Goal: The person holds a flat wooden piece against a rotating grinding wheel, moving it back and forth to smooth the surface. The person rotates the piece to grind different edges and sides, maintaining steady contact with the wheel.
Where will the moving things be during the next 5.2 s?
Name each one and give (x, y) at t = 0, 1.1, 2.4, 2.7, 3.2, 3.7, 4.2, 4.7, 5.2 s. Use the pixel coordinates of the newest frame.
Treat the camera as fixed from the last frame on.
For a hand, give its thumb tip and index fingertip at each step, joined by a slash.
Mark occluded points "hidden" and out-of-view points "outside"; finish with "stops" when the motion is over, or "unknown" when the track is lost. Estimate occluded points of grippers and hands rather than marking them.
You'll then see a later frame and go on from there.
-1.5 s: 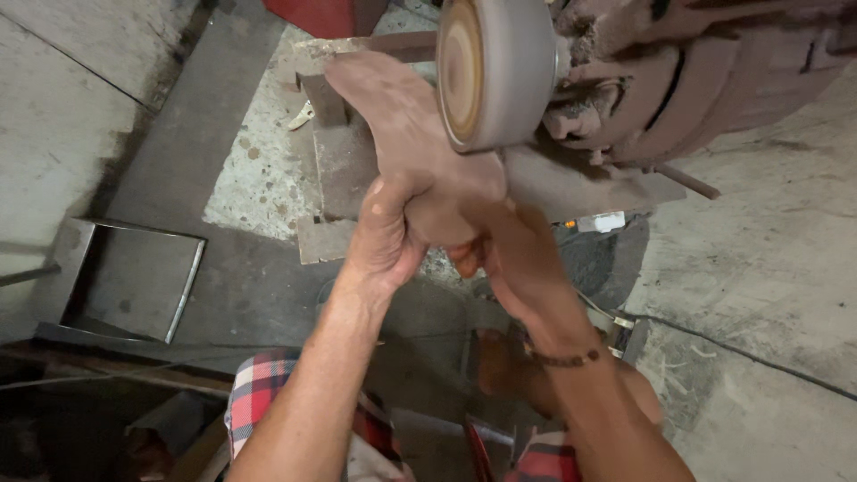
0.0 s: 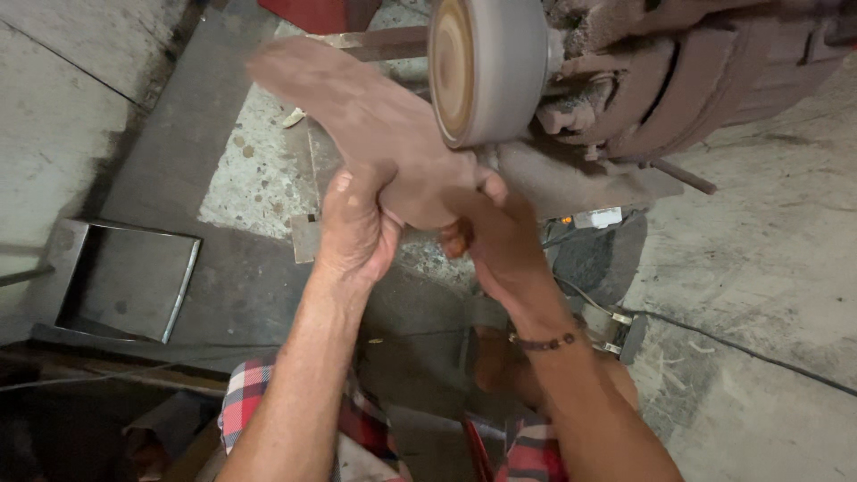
flat brown sole-shaped piece: (375, 131) (374, 211) (406, 323) (402, 317) (406, 296) (410, 289) (425, 272) (432, 251) (430, 235)
left hand: (390, 160)/(394, 135) (328, 198)/(342, 208) (438, 221)/(452, 226) (427, 208)/(445, 210) (398, 209)/(416, 196) (400, 202)/(416, 193) (413, 179)/(417, 177) (384, 170)/(395, 179) (360, 163)/(374, 178)
right hand: (448, 188)/(447, 187) (520, 219)/(503, 225) (493, 209)/(475, 217) (492, 214)/(475, 228) (487, 189)/(472, 200) (482, 190)/(470, 183) (476, 216)/(454, 228) (475, 175)/(466, 184) (462, 163)/(454, 158)

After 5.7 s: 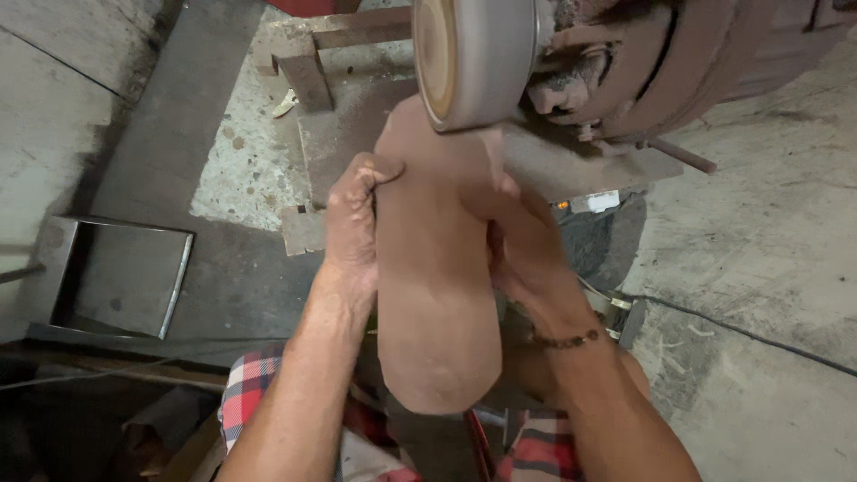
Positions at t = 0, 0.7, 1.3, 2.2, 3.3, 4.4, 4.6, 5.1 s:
flat brown sole-shaped piece: (435, 244) (399, 225) (427, 243) (427, 184) (424, 163) (420, 148) (422, 147) (419, 141)
left hand: (385, 172)/(394, 183) (332, 165)/(362, 167) (365, 156)/(389, 176) (392, 159)/(382, 176) (391, 158)/(382, 171) (392, 152)/(387, 163) (403, 147)/(401, 156) (390, 157)/(383, 163)
right hand: (465, 189)/(471, 200) (426, 155)/(422, 154) (460, 191)/(468, 216) (455, 181)/(436, 185) (469, 195)/(444, 186) (470, 207)/(445, 193) stops

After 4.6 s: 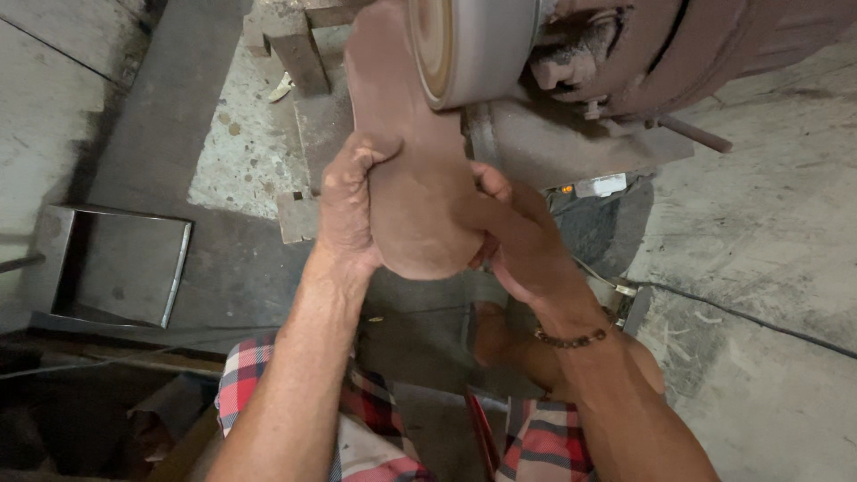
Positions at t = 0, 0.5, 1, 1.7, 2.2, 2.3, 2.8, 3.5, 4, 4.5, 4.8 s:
flat brown sole-shaped piece: (415, 135) (412, 129) (412, 123) (399, 115) (394, 172) (398, 181) (413, 169) (431, 159) (447, 152) (450, 136) (456, 170)
left hand: (395, 135)/(392, 145) (382, 146)/(374, 153) (384, 148)/(378, 154) (374, 142)/(369, 149) (369, 143)/(354, 158) (371, 150)/(354, 160) (393, 161)/(392, 139) (374, 120)/(368, 146) (400, 139)/(389, 148) (387, 130)/(387, 157) (375, 124)/(383, 153)
right hand: (466, 200)/(443, 184) (461, 198)/(439, 184) (462, 197)/(438, 187) (449, 199)/(436, 207) (444, 253)/(433, 241) (441, 263)/(429, 247) (454, 212)/(431, 209) (488, 198)/(462, 193) (504, 176)/(484, 183) (509, 172)/(480, 184) (502, 212)/(482, 219)

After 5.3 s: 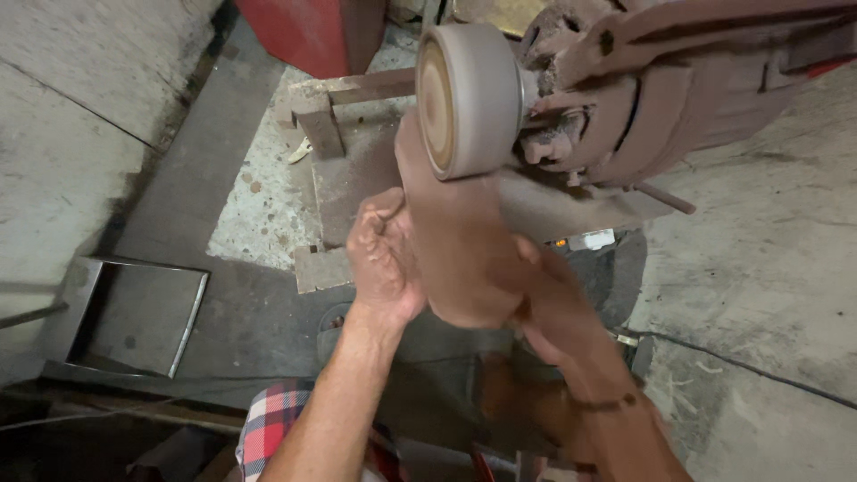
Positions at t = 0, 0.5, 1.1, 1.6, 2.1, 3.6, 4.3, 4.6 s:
flat brown sole-shaped piece: (458, 217) (435, 187) (459, 306) (470, 319) (463, 294) (478, 311) (431, 190) (467, 272)
left hand: (397, 188)/(404, 216) (389, 208)/(388, 221) (385, 209)/(395, 211) (474, 283)/(462, 252) (411, 230)/(429, 217) (385, 198)/(390, 175) (370, 176)/(427, 155) (380, 189)/(398, 191)
right hand: (502, 245)/(480, 258) (487, 207)/(475, 226) (500, 387)/(483, 347) (491, 409)/(483, 386) (491, 385)/(492, 373) (540, 412)/(510, 353) (483, 224)/(485, 238) (521, 341)/(512, 335)

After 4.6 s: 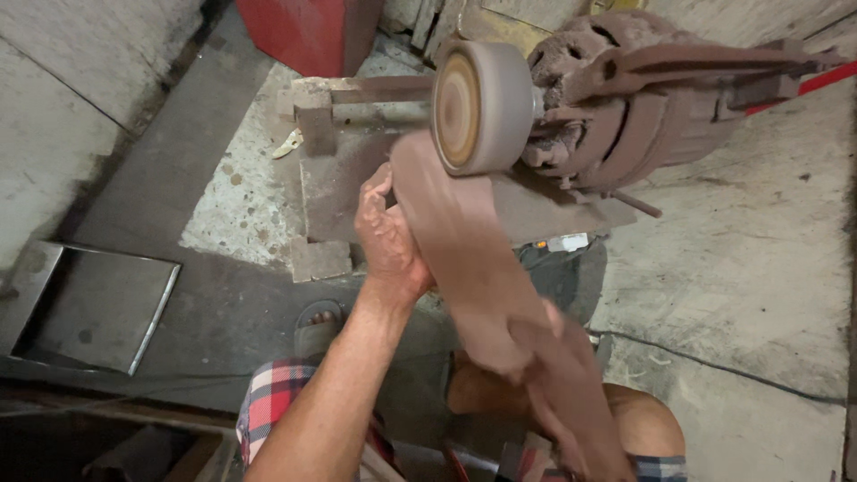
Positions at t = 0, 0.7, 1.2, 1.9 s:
flat brown sole-shaped piece: (469, 252) (471, 213) (517, 284) (520, 381)
left hand: (393, 174)/(409, 177) (403, 179)/(442, 156) (417, 197)/(472, 175) outside/(529, 364)
right hand: (514, 314)/(505, 310) (513, 265)/(508, 245) (561, 359)/(553, 328) (553, 386)/(545, 405)

